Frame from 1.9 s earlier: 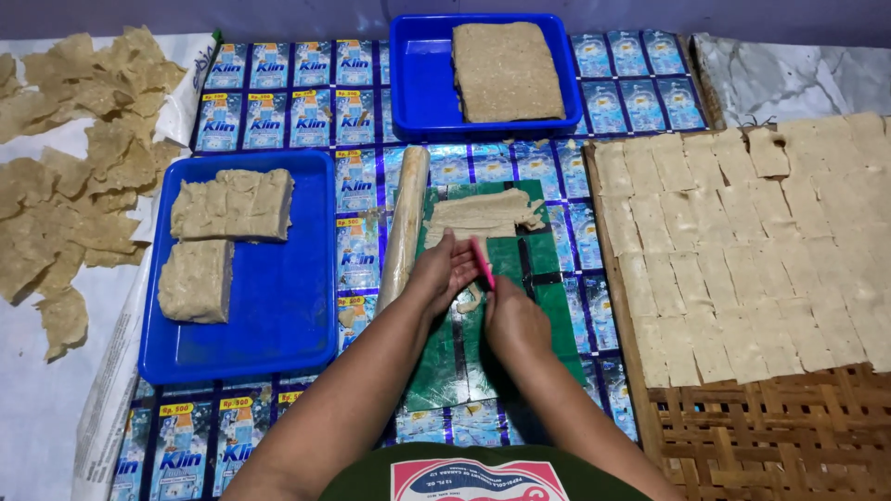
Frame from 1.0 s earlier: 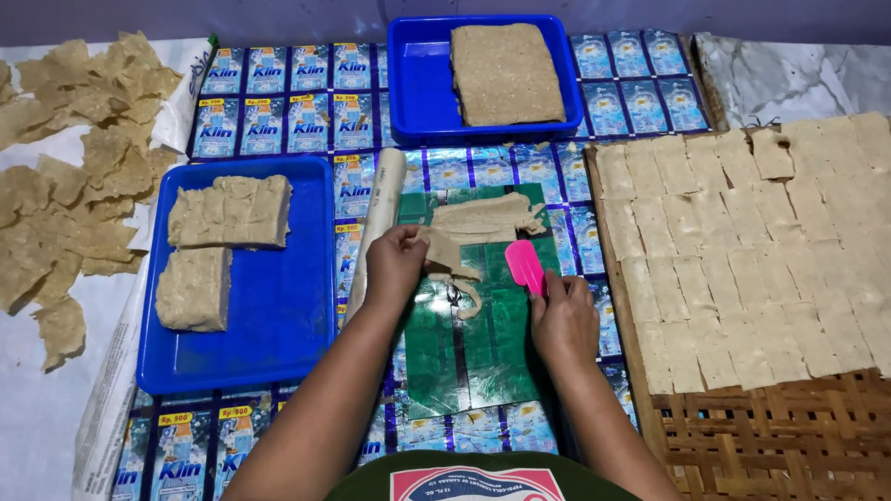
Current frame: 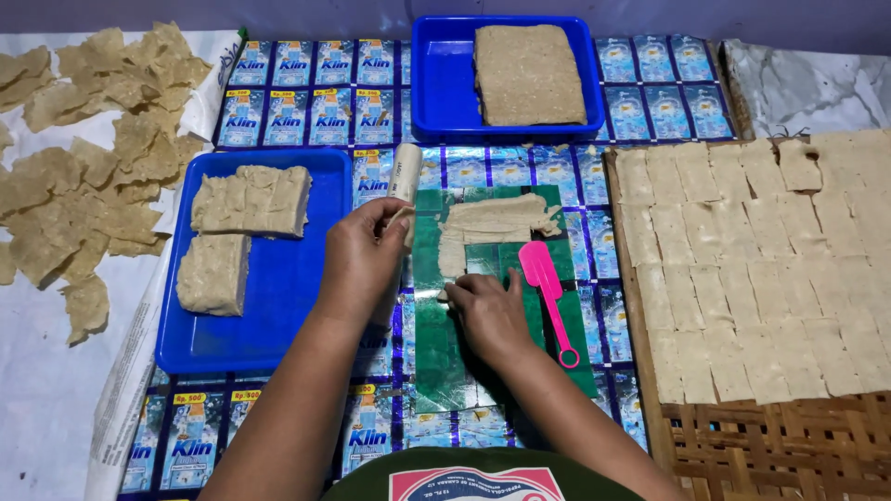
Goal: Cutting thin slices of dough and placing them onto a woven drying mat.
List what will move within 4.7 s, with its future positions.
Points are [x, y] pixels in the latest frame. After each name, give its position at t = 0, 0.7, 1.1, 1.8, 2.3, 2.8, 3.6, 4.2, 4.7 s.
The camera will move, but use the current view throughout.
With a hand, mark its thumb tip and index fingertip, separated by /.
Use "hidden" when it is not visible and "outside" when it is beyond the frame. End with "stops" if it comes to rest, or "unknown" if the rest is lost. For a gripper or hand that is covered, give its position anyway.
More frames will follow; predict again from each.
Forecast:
pink plastic spatula: [550, 299] [550, 299] [550, 299] [550, 299] [550, 299] [550, 299] [555, 300] [525, 306] [500, 264]
thin rectangular dough slice: [402, 220] [559, 324] [715, 372] outside outside outside hidden hidden hidden
left hand: [404, 227]/[412, 211] [540, 306]/[538, 289] [568, 333]/[571, 317] [588, 342]/[587, 333] [598, 339]/[597, 331] [597, 343]/[600, 335] [449, 316]/[452, 297] [454, 306]/[443, 273] [449, 305]/[438, 268]
right hand: [454, 306]/[447, 294] [624, 323]/[586, 319] [787, 374]/[743, 359] outside outside outside [565, 321]/[567, 304] [551, 319]/[517, 301] [511, 282]/[498, 260]

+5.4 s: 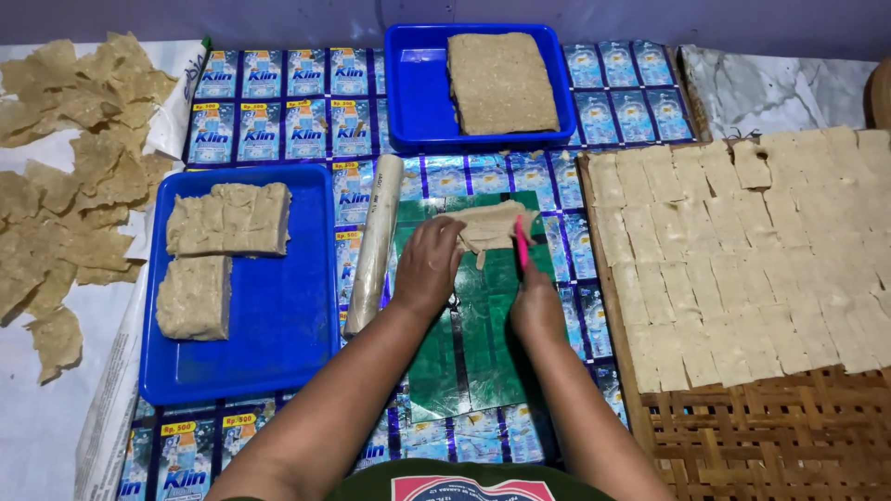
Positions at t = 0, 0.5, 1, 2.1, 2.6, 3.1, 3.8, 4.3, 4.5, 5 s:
pink plastic spatula: [523, 259] [539, 237] [487, 252] [550, 235] [526, 208] [522, 227] [542, 238] [523, 259] [492, 256] [470, 342]
plastic-wrapped rolling pin: [373, 244] [373, 244] [373, 244] [373, 244] [373, 244] [373, 244] [373, 244] [373, 247] [377, 247] [398, 237]
ragged flattened dough sheet: [489, 225] [479, 221] [473, 215] [490, 210] [492, 204] [486, 206] [492, 204] [475, 203] stops
left hand: [460, 255]/[461, 225] [442, 250]/[425, 216] [431, 242]/[411, 199] [488, 246]/[466, 206] [462, 217]/[466, 185] [456, 226]/[460, 193] [461, 225]/[460, 186] [398, 267]/[366, 223] [392, 293]/[356, 247] [381, 295]/[365, 249]
right hand: [529, 293]/[529, 264] [540, 252]/[539, 248] [488, 269]/[495, 265] [546, 252]/[544, 254] [540, 223]/[530, 214] [521, 246]/[526, 249] [538, 255]/[534, 262] [521, 284]/[525, 268] [502, 289]/[504, 253] [485, 343]/[482, 319]

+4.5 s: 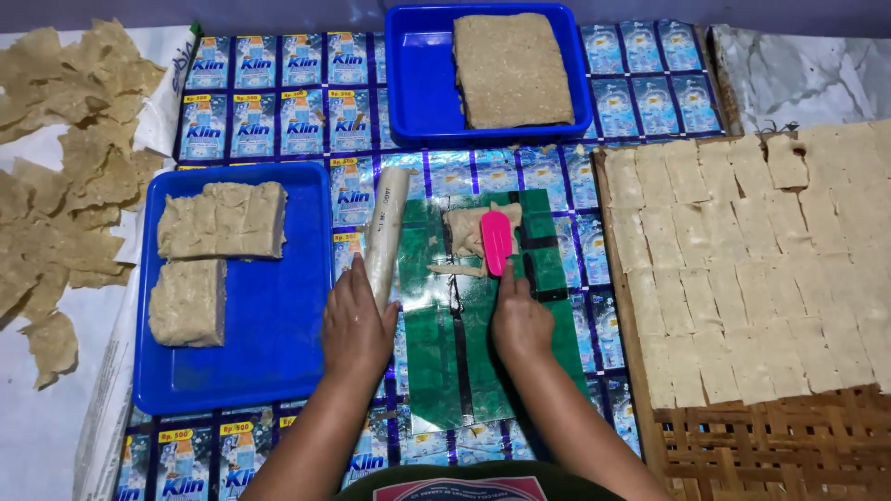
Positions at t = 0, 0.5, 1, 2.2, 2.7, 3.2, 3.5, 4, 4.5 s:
pink plastic spatula: [498, 267] [473, 360] [465, 372] [465, 372] [465, 372] [465, 372] [465, 372] [455, 382] [520, 346]
plastic-wrapped rolling pin: [380, 253] [402, 245] [480, 240] [477, 249] [477, 273] [476, 246] [477, 267] [436, 249] [394, 250]
left hand: [394, 305]/[356, 259] [381, 311]/[365, 263] [449, 267]/[461, 226] [446, 237]/[437, 210] [447, 280]/[437, 241] [446, 216]/[431, 188] [447, 258]/[435, 225] [406, 313]/[382, 282] [402, 325]/[374, 290]
right hand: [508, 301]/[511, 264] [489, 361]/[486, 336] [521, 206]/[536, 217] [511, 234]/[526, 200] [511, 279]/[531, 235] [509, 214]/[523, 184] [507, 259]/[527, 219] [457, 386]/[463, 361] [516, 364]/[528, 363]

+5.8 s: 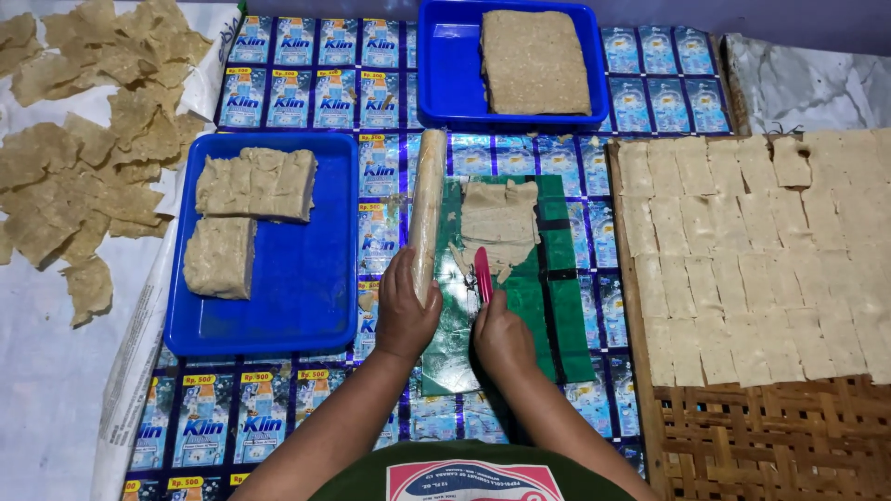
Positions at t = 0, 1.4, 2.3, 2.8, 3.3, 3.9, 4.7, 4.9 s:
pink plastic spatula: [486, 292] [611, 286] [608, 287] [607, 289] [613, 282] [578, 235] [520, 237] [532, 226]
plastic-wrapped rolling pin: [425, 218] [507, 245] [508, 229] [509, 236] [502, 245] [413, 205] stops
left hand: [432, 283]/[414, 249] [449, 280]/[459, 238] [499, 218]/[470, 182] [503, 237]/[484, 194] [473, 269]/[472, 229] [418, 271]/[392, 229] [422, 277]/[405, 238] [421, 277]/[404, 239]
right hand: [484, 309]/[492, 306] [611, 297]/[609, 287] [610, 301]/[609, 285] [608, 301]/[606, 288] [607, 289]/[607, 280] [582, 239]/[584, 237] [521, 243]/[522, 240] [528, 238]/[532, 237]

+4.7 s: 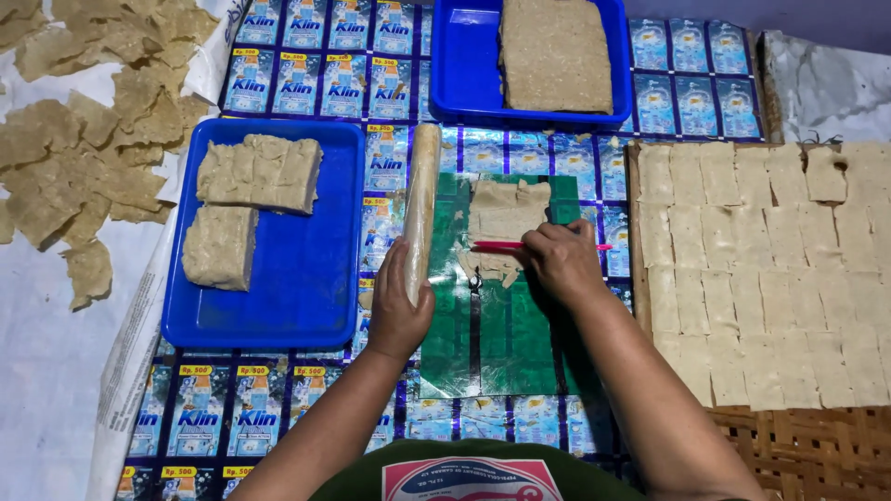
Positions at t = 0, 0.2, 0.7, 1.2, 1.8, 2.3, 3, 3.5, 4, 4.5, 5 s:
pink plastic spatula: [529, 246] [542, 236] [490, 291] [486, 243] [590, 236] [579, 223] [534, 220] [553, 286] [488, 317] [577, 300] [577, 282]
right hand: [529, 252]/[531, 249] [537, 249]/[541, 248] [489, 304]/[498, 304] [483, 256]/[493, 258] [588, 242]/[586, 238] [580, 230]/[576, 224] [532, 230]/[535, 225] [545, 287]/[553, 294] [481, 330]/[474, 295] [553, 307]/[559, 283] [557, 292]/[556, 272]

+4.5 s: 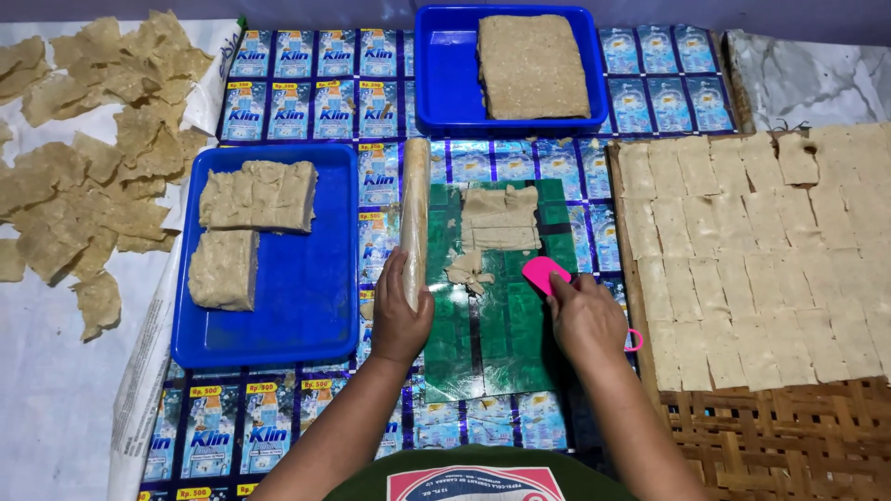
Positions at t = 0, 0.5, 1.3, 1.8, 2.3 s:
pink plastic spatula: [572, 295] [571, 277] [571, 252] [571, 270] [567, 281]
thin rectangular dough slice: [503, 238] [503, 238] [521, 239] [469, 225] [478, 236]
left hand: [422, 290]/[406, 254] [424, 291]/[408, 254] [527, 264]/[505, 233] [474, 228]/[468, 214] [465, 233]/[465, 223]
right hand: [550, 304]/[553, 280] [553, 289]/[550, 270] [556, 253]/[548, 246] [556, 278]/[548, 259] [549, 283]/[546, 261]

